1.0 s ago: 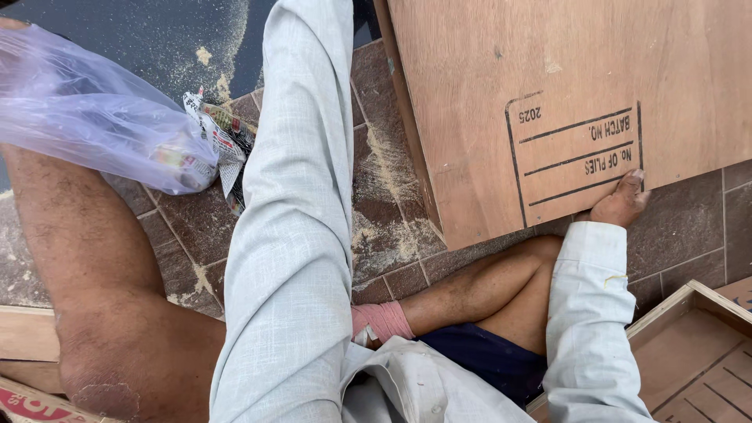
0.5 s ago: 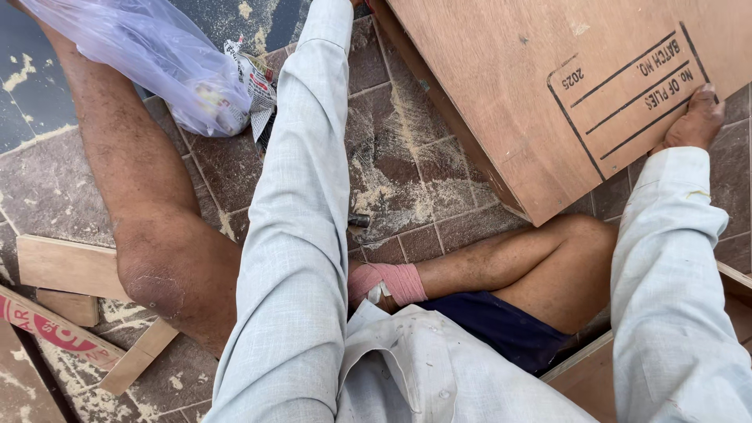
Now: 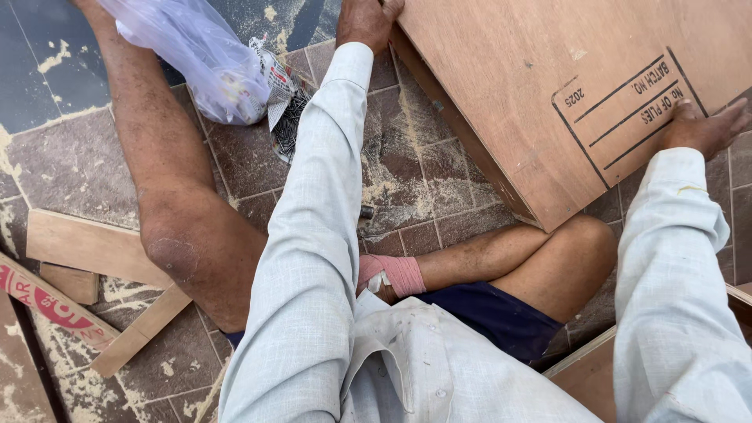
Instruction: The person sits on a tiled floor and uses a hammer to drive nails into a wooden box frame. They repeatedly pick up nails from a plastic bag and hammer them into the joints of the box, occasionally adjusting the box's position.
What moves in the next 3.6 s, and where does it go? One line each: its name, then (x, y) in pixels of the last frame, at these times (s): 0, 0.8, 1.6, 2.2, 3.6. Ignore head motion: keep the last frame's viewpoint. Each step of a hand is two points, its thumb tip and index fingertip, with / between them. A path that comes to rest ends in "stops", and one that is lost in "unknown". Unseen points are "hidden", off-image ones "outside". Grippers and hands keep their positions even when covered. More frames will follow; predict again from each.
plywood box with printed stamp: (570, 76) (564, 147) stops
hammer with wooden handle: (365, 214) (341, 288) (359, 265) (359, 265) (354, 259)
small metal nail: hidden hidden hidden (287, 130) (534, 183)
right hand: (689, 68)/outside (475, 125)/(492, 81) (483, 131)/(489, 98) (427, 238)/(424, 218) (525, 181)/(533, 176)

